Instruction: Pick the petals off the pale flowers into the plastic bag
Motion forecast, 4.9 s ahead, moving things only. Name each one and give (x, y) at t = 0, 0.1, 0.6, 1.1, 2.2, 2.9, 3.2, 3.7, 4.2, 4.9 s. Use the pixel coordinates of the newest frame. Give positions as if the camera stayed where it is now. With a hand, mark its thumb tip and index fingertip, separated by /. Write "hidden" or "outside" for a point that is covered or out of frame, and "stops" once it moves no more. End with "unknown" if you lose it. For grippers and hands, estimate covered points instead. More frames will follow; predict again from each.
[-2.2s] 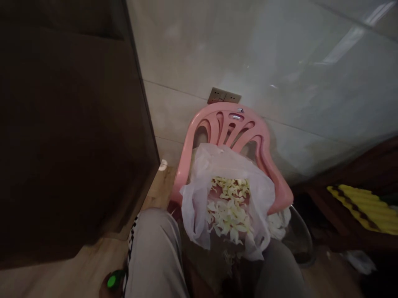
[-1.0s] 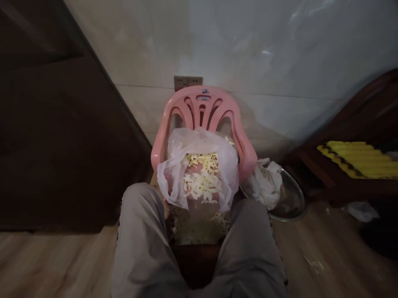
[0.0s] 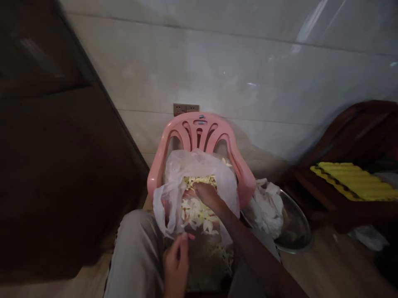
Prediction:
pale flower: hidden hidden hidden hidden (200, 234) (203, 250) (209, 246) (205, 250) (215, 254) (215, 249)
left hand: (186, 235)/(192, 240) (196, 238)/(202, 244) (190, 232)/(198, 241) (187, 228)/(195, 236) (200, 234)/(201, 237) (206, 246)/(208, 251) (211, 242)/(209, 250) (212, 242)/(208, 256) (215, 252)/(214, 262) (218, 244)/(218, 249)
right hand: (197, 190)/(195, 191) (193, 189)/(192, 189) (189, 187)/(189, 187) (190, 186)/(190, 185) (203, 227)/(199, 233) (206, 233)/(212, 248) (213, 229)/(217, 245) (219, 243)/(212, 245) (214, 237)/(219, 252) (221, 229)/(221, 244)

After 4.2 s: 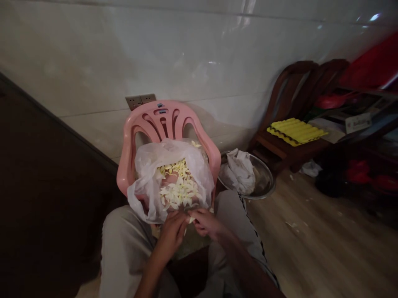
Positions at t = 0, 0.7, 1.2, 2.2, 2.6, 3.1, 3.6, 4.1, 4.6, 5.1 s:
pale flower: (189, 221) (188, 218) (188, 216) (183, 212) (179, 218) (178, 225) (182, 223) (186, 221) (183, 214) (185, 221)
left hand: (188, 220)/(189, 228) (189, 213)/(192, 217) (187, 210)/(189, 208) (182, 208)/(184, 208) (179, 211)/(180, 216) (181, 217)/(181, 225) (183, 216)/(186, 219) (177, 224)/(184, 215) (187, 211)/(185, 217) (190, 217)/(193, 219)
right hand: (185, 209)/(193, 219) (191, 201)/(194, 212) (192, 200)/(190, 205) (189, 208)/(183, 200) (187, 215)/(180, 209) (183, 218)/(187, 226) (184, 212)/(190, 221) (187, 206)/(186, 216) (189, 205)/(186, 208) (187, 209)/(193, 217)

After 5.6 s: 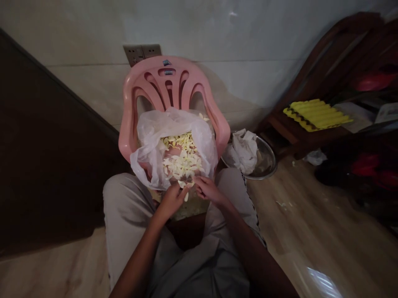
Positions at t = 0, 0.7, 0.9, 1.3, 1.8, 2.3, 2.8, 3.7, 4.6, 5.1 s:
pale flower: (187, 187) (183, 187) (182, 184) (180, 184) (185, 186) (186, 185) (183, 187) (184, 183) (183, 184) (183, 178)
right hand: (192, 177)/(197, 186) (189, 179)/(194, 188) (190, 177)/(191, 187) (189, 182)/(187, 182) (190, 180)/(194, 187) (191, 176)/(195, 183) (187, 182)/(192, 190) (190, 177)/(194, 189) (187, 183)/(188, 190) (190, 178)/(191, 186)

